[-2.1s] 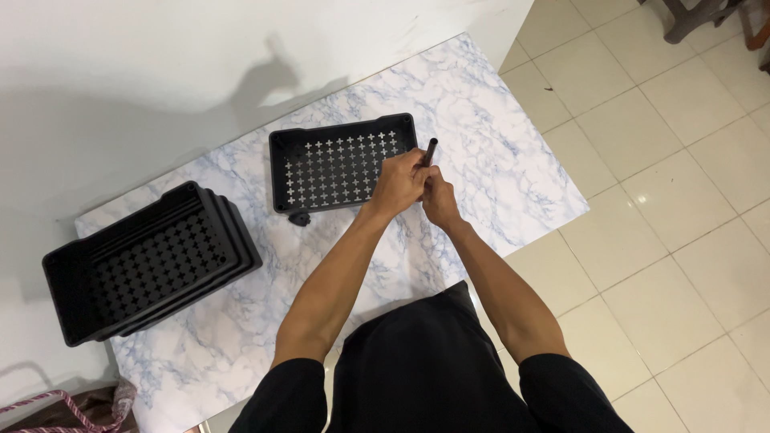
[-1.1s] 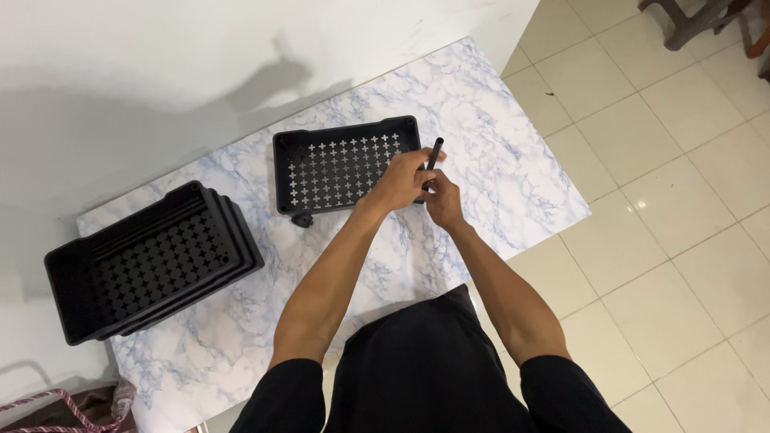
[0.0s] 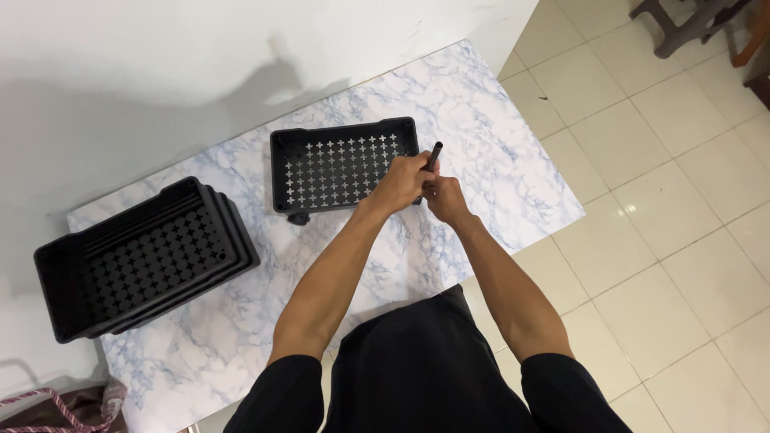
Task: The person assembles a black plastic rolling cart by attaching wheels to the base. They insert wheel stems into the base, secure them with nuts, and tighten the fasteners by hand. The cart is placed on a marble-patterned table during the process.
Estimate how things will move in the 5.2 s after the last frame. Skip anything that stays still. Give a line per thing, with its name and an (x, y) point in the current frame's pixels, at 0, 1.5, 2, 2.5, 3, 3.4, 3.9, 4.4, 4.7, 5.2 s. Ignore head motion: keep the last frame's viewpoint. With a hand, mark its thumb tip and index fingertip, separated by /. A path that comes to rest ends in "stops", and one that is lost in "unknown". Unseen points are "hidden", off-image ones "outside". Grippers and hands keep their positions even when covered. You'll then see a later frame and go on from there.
left hand: (431, 176)/(433, 173) (416, 184)/(427, 177) (424, 190)/(421, 183) (427, 187)/(424, 179) (423, 182)/(425, 177) (422, 183)/(423, 176) (423, 181)/(417, 177) (421, 184)/(419, 178) (419, 186)/(422, 178) (420, 188)/(417, 182)
right hand: (426, 192)/(423, 186) (420, 163)/(430, 154) (425, 165)/(422, 153) (429, 160)/(429, 151) (422, 161)/(433, 155) (417, 167)/(430, 140) (421, 162)/(423, 145) (423, 167)/(421, 158) (420, 167)/(426, 156) (415, 171)/(428, 161)

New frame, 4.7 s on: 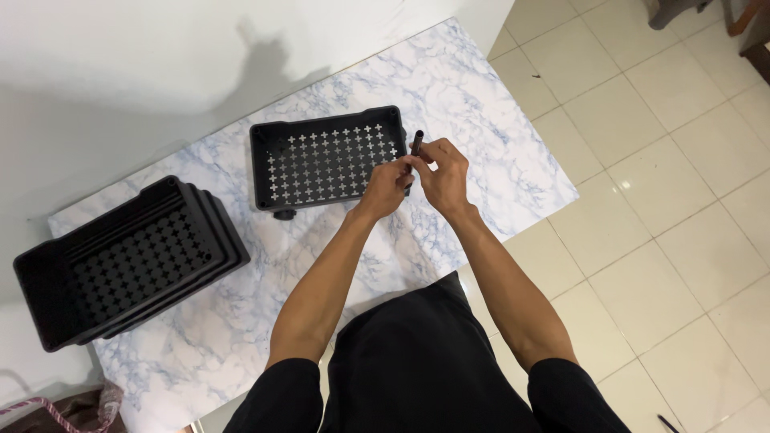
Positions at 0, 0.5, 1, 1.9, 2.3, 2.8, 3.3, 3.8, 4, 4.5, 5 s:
left hand: (409, 176)/(412, 167) (410, 178)/(407, 171) (412, 179)/(404, 174) (408, 181)/(403, 173) (403, 178)/(412, 174) (407, 183)/(400, 176) (406, 179)/(405, 178) (403, 179)/(412, 170) (405, 178)/(408, 176) (398, 182)/(402, 179) (399, 184)/(396, 173)
right hand: (409, 156)/(414, 144) (403, 160)/(417, 150) (409, 162)/(404, 145) (401, 162)/(408, 149) (412, 160)/(407, 152) (406, 163)/(407, 155) (401, 170)/(404, 149) (410, 163)/(400, 147) (398, 169)/(406, 151) (406, 163)/(399, 149) (404, 165)/(402, 154)

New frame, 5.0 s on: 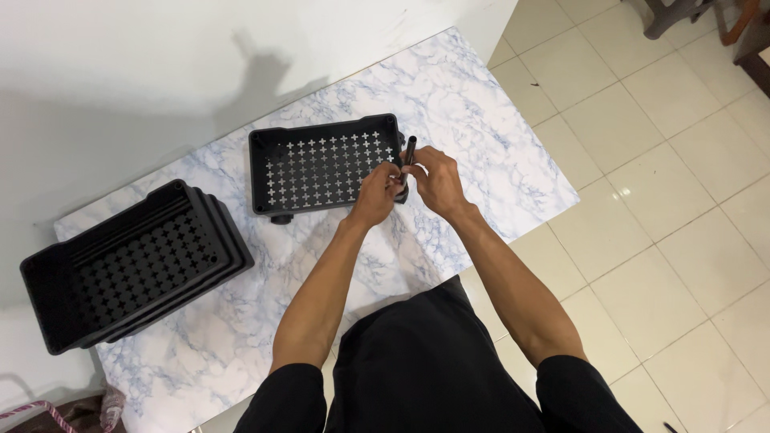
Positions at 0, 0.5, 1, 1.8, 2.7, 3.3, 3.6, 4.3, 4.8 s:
black support rod: (407, 164) (407, 162) (409, 156) (408, 158) (407, 163) (407, 163) (408, 160) (375, 145) (367, 177)
left hand: (400, 186)/(397, 175) (400, 185)/(402, 175) (396, 132)/(409, 118) (421, 148)/(420, 133) (415, 163)/(422, 145) (413, 162)/(419, 143) (417, 159)/(411, 148) (375, 135)/(345, 105) (304, 185)/(299, 170)
right hand: (406, 166)/(404, 155) (401, 171)/(402, 149) (404, 178)/(412, 153) (401, 176)/(407, 168) (407, 184)/(404, 177) (407, 184)/(403, 176) (403, 186)/(402, 178) (405, 184)/(402, 179) (444, 171)/(444, 166)

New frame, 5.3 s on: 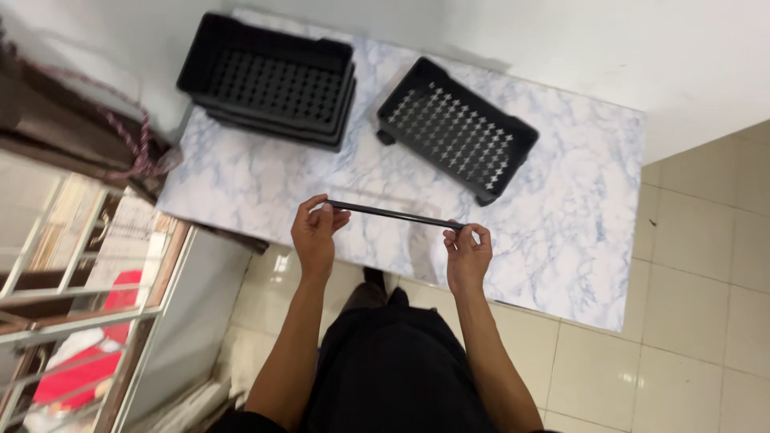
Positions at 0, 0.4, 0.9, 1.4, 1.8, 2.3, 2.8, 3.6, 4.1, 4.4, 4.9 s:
black support rod: (392, 214) (322, 227) (261, 177) (266, 108) (277, 90) (281, 81) (282, 81) stops
left hand: (327, 208)/(328, 198) (245, 232)/(246, 226) (184, 178)/(187, 168) (198, 98)/(200, 87) (228, 83)/(223, 75) (232, 79)/(221, 66) (232, 80)/(223, 66) (223, 119)/(216, 96) (291, 208)/(297, 203) (346, 224)/(349, 220) (394, 238)/(394, 235)
right hand: (468, 226)/(467, 227) (393, 227)/(393, 224) (326, 191)/(330, 188) (309, 136)/(333, 128) (307, 106)/(341, 99) (312, 98)/(347, 94) (310, 97)/(343, 89) (327, 131)/(329, 130) (382, 216)/(383, 215) (429, 238)/(430, 237) (469, 206)/(475, 199)

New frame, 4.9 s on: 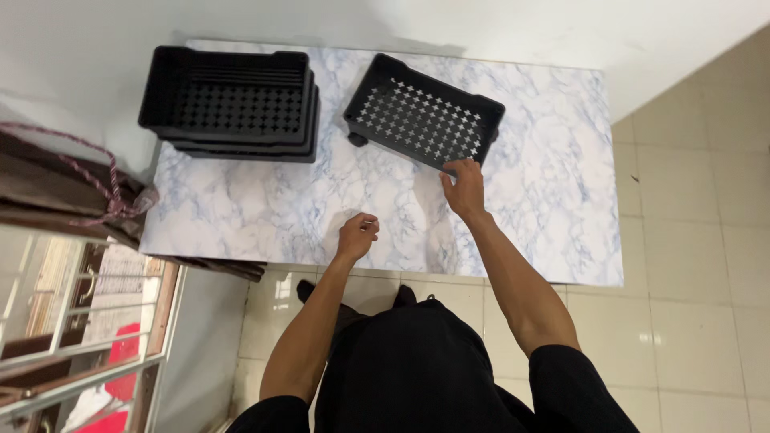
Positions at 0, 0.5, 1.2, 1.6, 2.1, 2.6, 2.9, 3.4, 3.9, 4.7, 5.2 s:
black perforated cart base tray with wheels: (423, 115) (423, 115) (419, 143) (413, 158) (410, 160) (411, 152) (393, 130) (379, 116) (389, 116) (407, 112) (407, 110)
black caster wheel: (357, 138) (357, 138) (352, 179) (353, 208) (348, 210) (347, 203) (333, 181) (344, 144) (369, 144) (396, 150) (382, 143)
left hand: (376, 222)/(376, 220) (360, 226)/(360, 223) (352, 211)/(352, 204) (348, 221)/(341, 205) (356, 224)/(346, 205) (352, 217)/(331, 192) (342, 187)/(330, 167) (358, 154)/(343, 131) (384, 149)/(379, 124) (416, 150)/(412, 140) (393, 132)/(399, 140)
right hand: (442, 175)/(446, 167) (432, 165)/(433, 153) (427, 189)/(439, 185) (430, 184)/(443, 198) (357, 218)/(358, 196) (352, 198)/(351, 190) (355, 171)/(352, 164) (386, 130)/(381, 130) (428, 123)/(417, 116) (425, 104)/(433, 122) (417, 100)/(439, 78)

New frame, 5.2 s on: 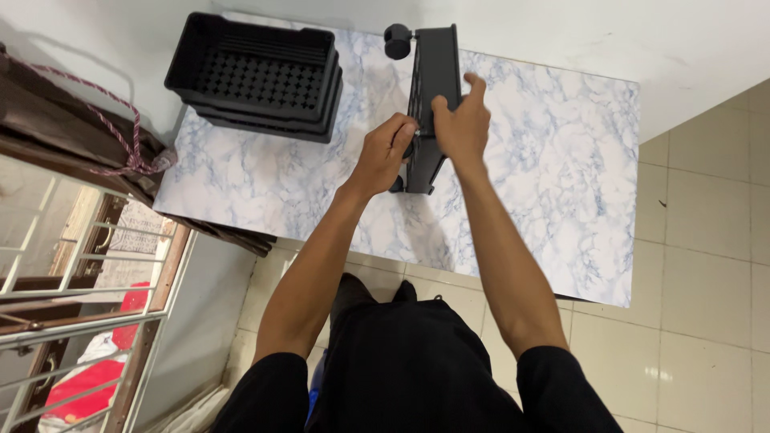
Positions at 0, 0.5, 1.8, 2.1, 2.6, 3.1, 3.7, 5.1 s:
right hand: (440, 99)/(466, 80) (421, 79)/(447, 96) (422, 77)/(443, 99) (421, 76)/(442, 96) (423, 77)/(443, 99) (422, 78)/(443, 98) stops

